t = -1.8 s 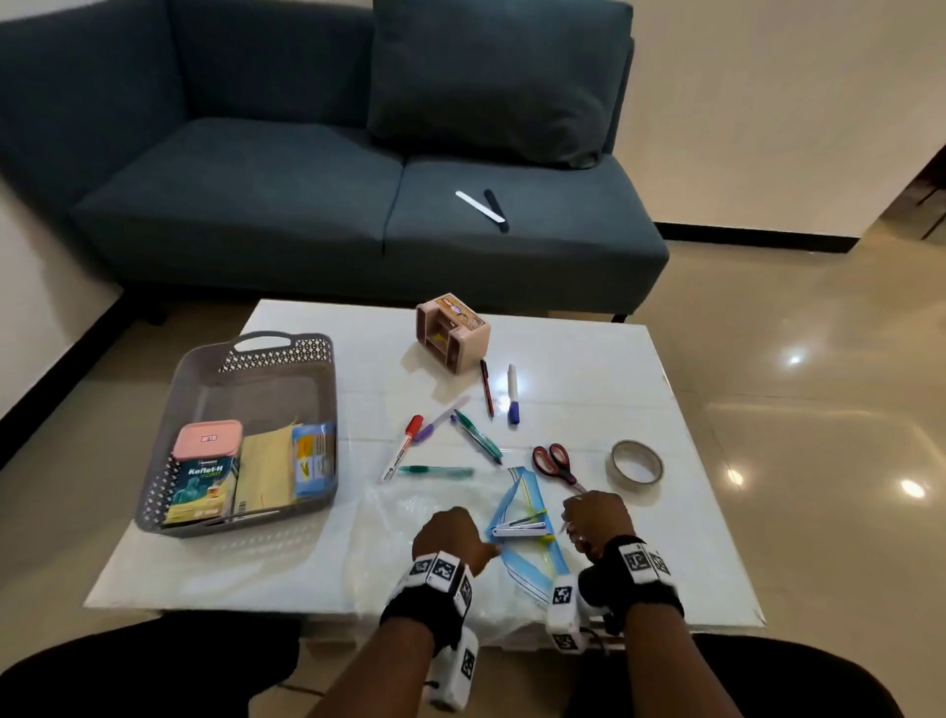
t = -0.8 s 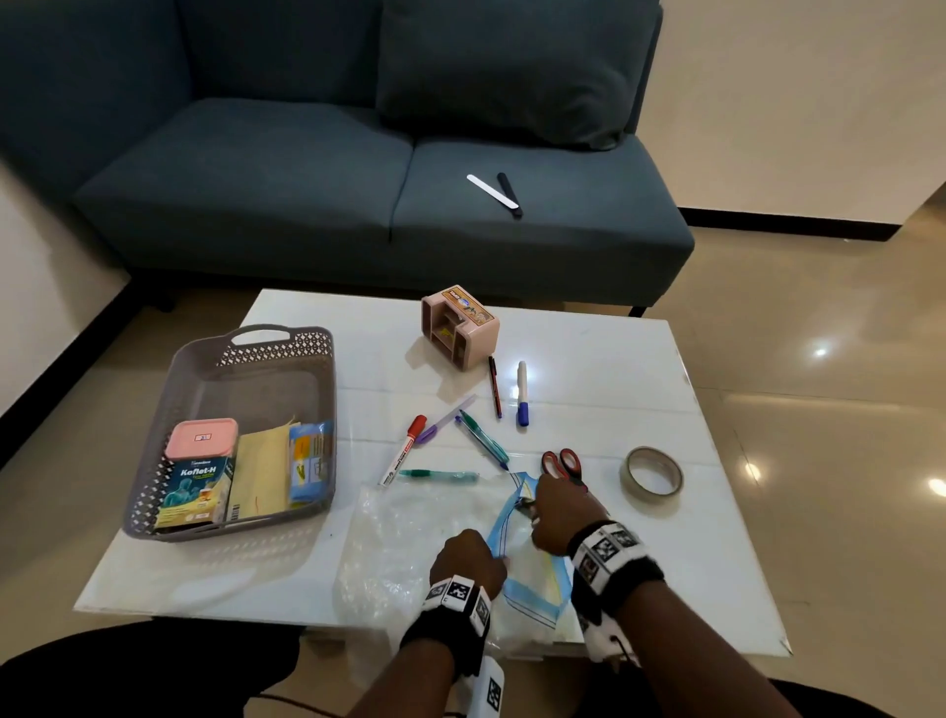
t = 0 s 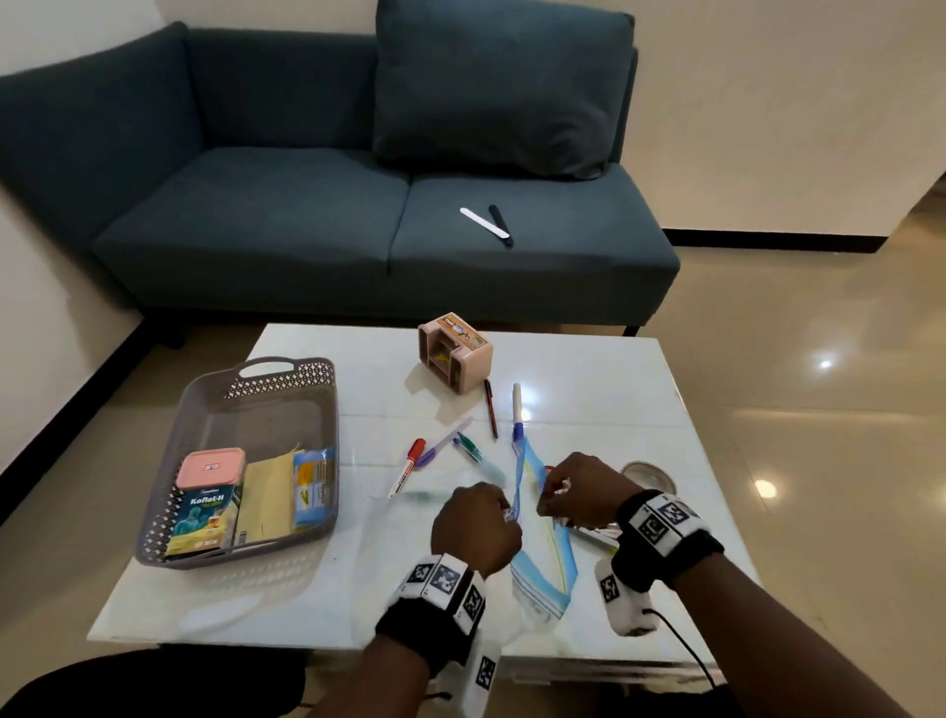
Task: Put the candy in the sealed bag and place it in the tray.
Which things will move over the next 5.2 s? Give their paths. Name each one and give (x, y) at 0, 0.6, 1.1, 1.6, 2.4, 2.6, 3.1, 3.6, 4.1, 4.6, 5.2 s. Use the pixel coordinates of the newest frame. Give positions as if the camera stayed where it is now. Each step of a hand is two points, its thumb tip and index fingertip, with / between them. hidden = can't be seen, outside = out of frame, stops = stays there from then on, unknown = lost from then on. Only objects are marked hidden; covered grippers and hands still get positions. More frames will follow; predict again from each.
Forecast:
clear zip bag with blue seal: (480, 548) (505, 509) (465, 516) (456, 510) (420, 484) (423, 502) (427, 502) (470, 473) (486, 471) (451, 455) (458, 459)
wrapped candies: hidden (474, 485) (437, 513) (413, 516) (410, 565) (409, 578) (410, 568) (446, 528) (466, 528) (411, 499) (424, 524)
left hand: (508, 520)/(505, 513) (462, 462)/(465, 455) (438, 467)/(440, 459) (428, 459)/(432, 447) (460, 459)/(447, 478) (455, 477)/(431, 479) (441, 470)/(435, 447) (353, 479)/(372, 432) (388, 432)/(376, 391) (357, 412)/(355, 408) (401, 396)/(410, 384)
right hand: (540, 508)/(549, 511) (475, 466)/(465, 471) (475, 461)/(467, 457) (508, 465)/(493, 423) (483, 461)/(469, 457) (481, 474)/(468, 474) (494, 470)/(487, 472) (544, 460)/(528, 446) (549, 449)/(530, 443) (565, 451)/(568, 418) (419, 395)/(419, 387)

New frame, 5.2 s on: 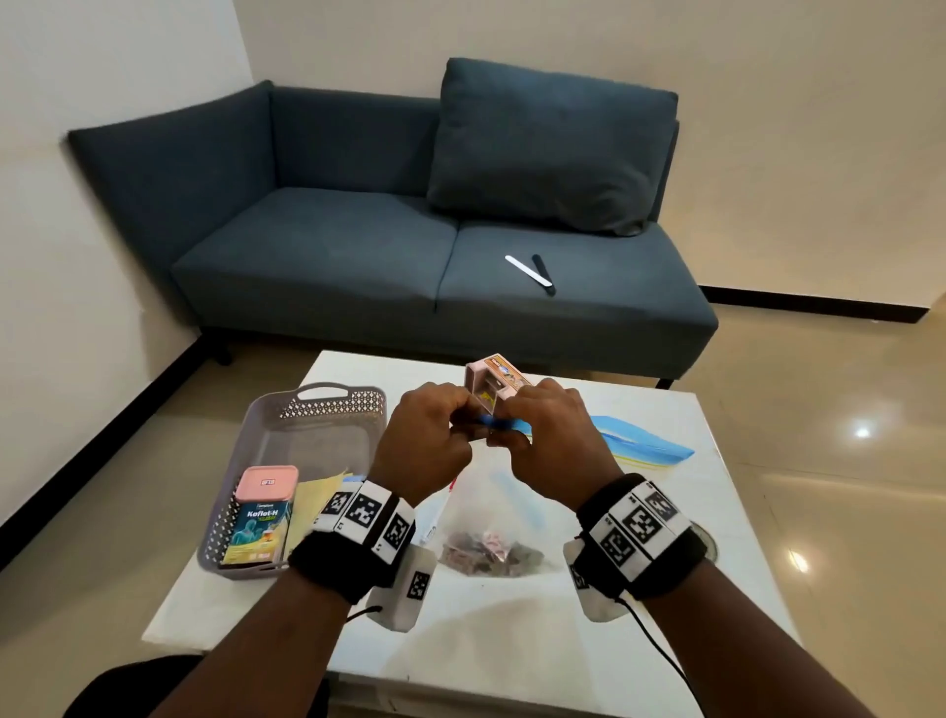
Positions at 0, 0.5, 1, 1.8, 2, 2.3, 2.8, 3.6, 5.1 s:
clear zip bag with blue seal: (525, 496) (511, 462) (516, 474) (527, 484) (515, 481) (519, 499) (500, 509) (487, 528) (534, 581)
wrapped candies: (491, 555) (473, 502) (487, 526) (489, 537) (485, 532) (499, 534) (471, 556) (479, 569) (507, 503)
left hand: (473, 431)/(484, 422) (474, 413)/(480, 406) (490, 414)/(491, 403) (459, 419)/(451, 412) (452, 428)/(450, 413) (536, 475)/(527, 446) (510, 457)/(509, 452) (506, 473)/(508, 470) (503, 671)/(482, 657)
right hand: (492, 432)/(491, 425) (515, 425)/(506, 409) (517, 418)/(525, 414) (570, 447)/(572, 435) (599, 465)/(581, 448) (560, 473)/(547, 460) (542, 472)/(552, 467) (549, 502)/(544, 472) (642, 580)/(619, 573)

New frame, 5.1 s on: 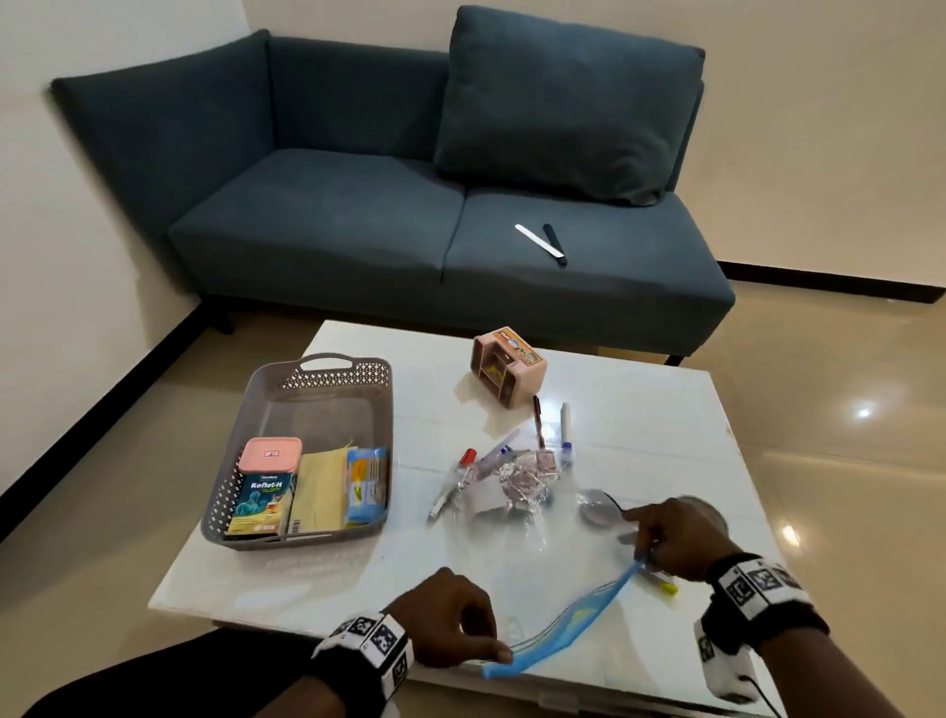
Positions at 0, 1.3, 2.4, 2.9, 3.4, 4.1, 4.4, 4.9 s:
clear zip bag with blue seal: (544, 560) (540, 464) (524, 583) (527, 553) (520, 569) (513, 557) (509, 558) (518, 537)
wrapped candies: (517, 481) (520, 507) (464, 621) (474, 572) (476, 591) (503, 620) (516, 621) (518, 537)
left hand: (513, 650)/(490, 634) (510, 477)/(505, 415) (451, 554)/(441, 539) (430, 530)/(443, 522) (459, 556)/(446, 541) (490, 619)/(451, 623) (460, 582)/(505, 558) (502, 556)/(490, 533)
right hand: (654, 561)/(631, 554) (627, 447)/(575, 448) (594, 546)/(623, 539) (602, 531)/(595, 511) (598, 565)/(588, 541) (513, 666)/(516, 561) (525, 645)/(510, 579) (533, 515)/(536, 543)

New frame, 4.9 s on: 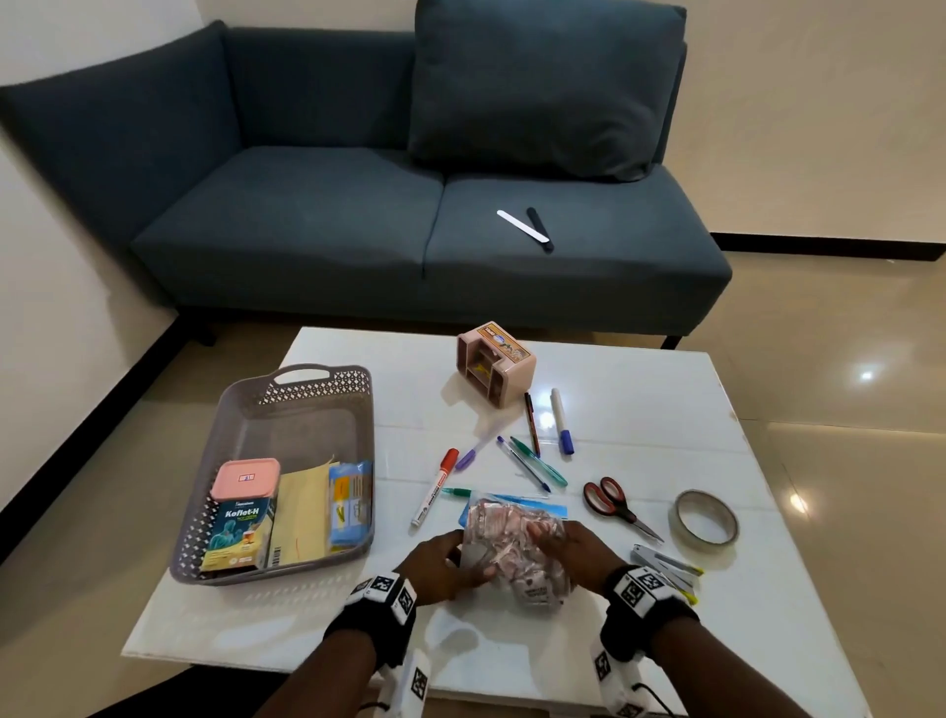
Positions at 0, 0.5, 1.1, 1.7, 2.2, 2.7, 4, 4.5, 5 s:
clear zip bag with blue seal: (513, 551) (518, 565) (521, 564) (519, 530) (402, 446) (311, 409) (327, 430) stops
wrapped candies: (513, 551) (519, 562) (521, 571) (522, 533) (403, 435) (310, 404) (328, 425) stops
left hand: (497, 574)/(484, 547) (501, 538)/(489, 524) (488, 545)/(471, 503) (493, 504)/(478, 509) (357, 395)/(342, 416) (279, 424)/(273, 393) (405, 407)/(404, 375) (524, 625)/(510, 523) (486, 524)/(500, 536)
right hand: (528, 527)/(532, 555) (530, 530)/(542, 540) (524, 538)/(564, 513) (541, 506)/(565, 509) (445, 421)/(442, 379) (327, 404)/(325, 385) (417, 413)/(430, 400) (535, 572)/(552, 520) (465, 338)/(487, 316)

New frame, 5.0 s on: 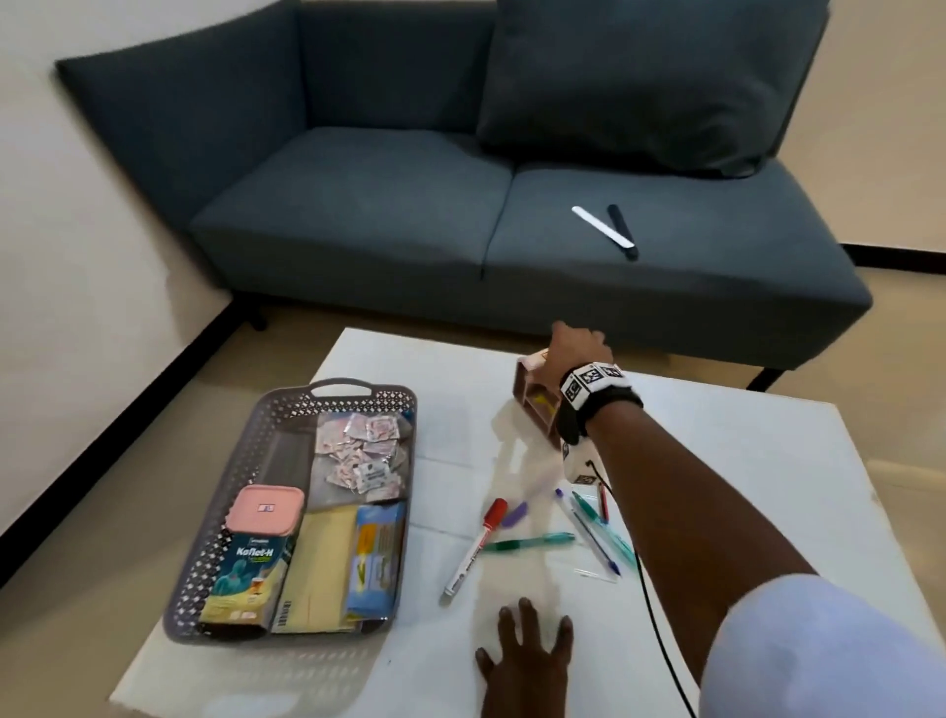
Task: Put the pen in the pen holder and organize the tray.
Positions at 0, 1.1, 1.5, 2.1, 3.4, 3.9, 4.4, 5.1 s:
pink pen holder: (541, 394) (606, 692) (597, 704) stops
white marker with red cap: (476, 548) (476, 548) (476, 548) (490, 520) (492, 461) (417, 471) (536, 432) (498, 421)
green pen: (529, 542) (529, 542) (529, 542) (529, 542) (498, 481) (435, 500) (529, 435) (485, 441)
green pen: (603, 527) (603, 527) (603, 527) (603, 527) (828, 520) (582, 485) (776, 455) (762, 477)
purple pen: (522, 509) (522, 509) (522, 509) (522, 509) (522, 509) (522, 509) (522, 509) (517, 469)
blue ballpoint pen: (587, 531) (587, 531) (587, 531) (587, 531) (587, 531) (570, 497) (742, 506) (762, 455)
left hand: (534, 609)/(549, 620) outside/(570, 636) (470, 670)/(492, 590) (475, 550)/(469, 522) (501, 493)/(507, 484) (477, 473)/(440, 500) (535, 439)/(519, 435) (521, 434)/(516, 432)
right hand: (526, 367)/(555, 341) outside (717, 630)/(743, 635) (588, 519)/(602, 500) (811, 516)/(805, 516) (562, 498)/(598, 501) (752, 472)/(740, 463) (737, 474)/(714, 473)

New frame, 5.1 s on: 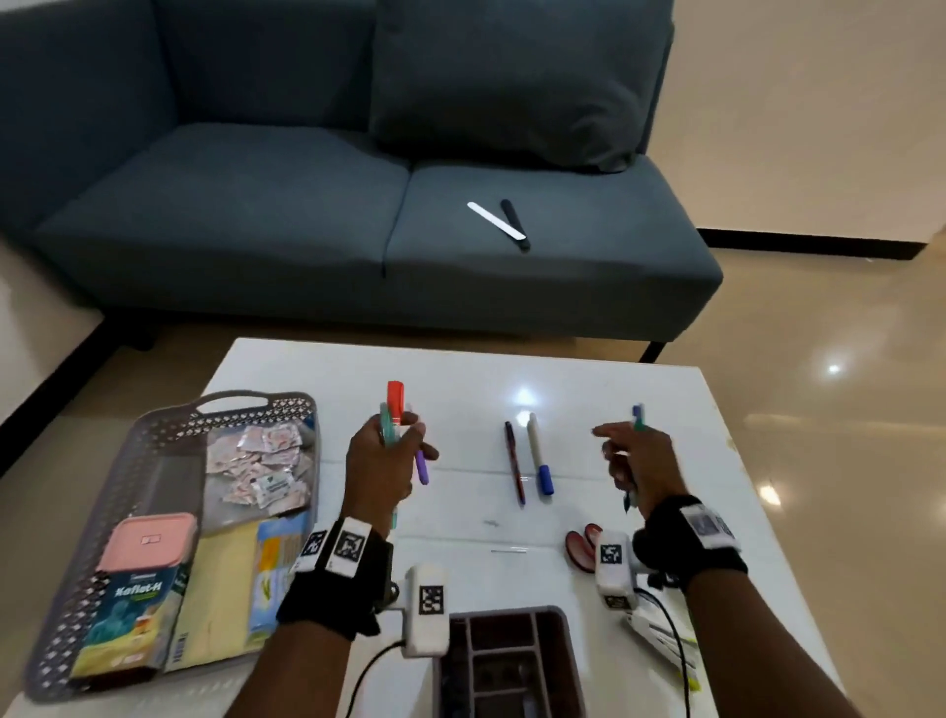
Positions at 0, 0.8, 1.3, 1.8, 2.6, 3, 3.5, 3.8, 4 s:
white marker with red cap: (395, 415) (412, 399) (550, 430) (462, 400) (376, 612) (429, 606) (420, 613) (451, 619) (447, 630)
green pen: (387, 437) (395, 425) (550, 439) (448, 450) (382, 653) (429, 638) (405, 641) (441, 646) (440, 663)
green pen: (637, 437) (590, 401) (754, 535) (684, 525) (601, 600) (601, 581) (578, 596) (565, 605) (556, 611)
purple pen: (418, 459) (420, 397) (556, 441) (453, 393) (376, 640) (413, 619) (395, 619) (434, 617) (433, 641)
blue ballpoint pen: (636, 417) (579, 396) (766, 506) (692, 519) (619, 594) (603, 595) (583, 597) (572, 598) (523, 567)
dark red pen: (514, 462) (585, 393) (763, 510) (706, 503) (606, 593) (593, 593) (579, 602) (572, 607) (566, 610)
white marker with blue cap: (540, 454) (540, 454) (547, 469) (493, 448) (412, 647) (409, 594) (436, 608) (452, 617) (462, 623)
left hand: (418, 425)/(415, 424) (439, 397)/(434, 443) (562, 457)/(531, 441) (479, 416)/(493, 414) (421, 632)/(416, 612) (457, 606)/(461, 588) (446, 593)/(466, 595) (481, 625)/(475, 612) (499, 688)/(445, 588)
right hand: (616, 436)/(598, 439) (572, 415)/(567, 423) (743, 511)/(734, 494) (718, 477)/(690, 485) (582, 586)/(576, 572) (555, 592)/(551, 570) (553, 597)/(541, 582) (544, 607)/(539, 584) (571, 598)/(578, 573)

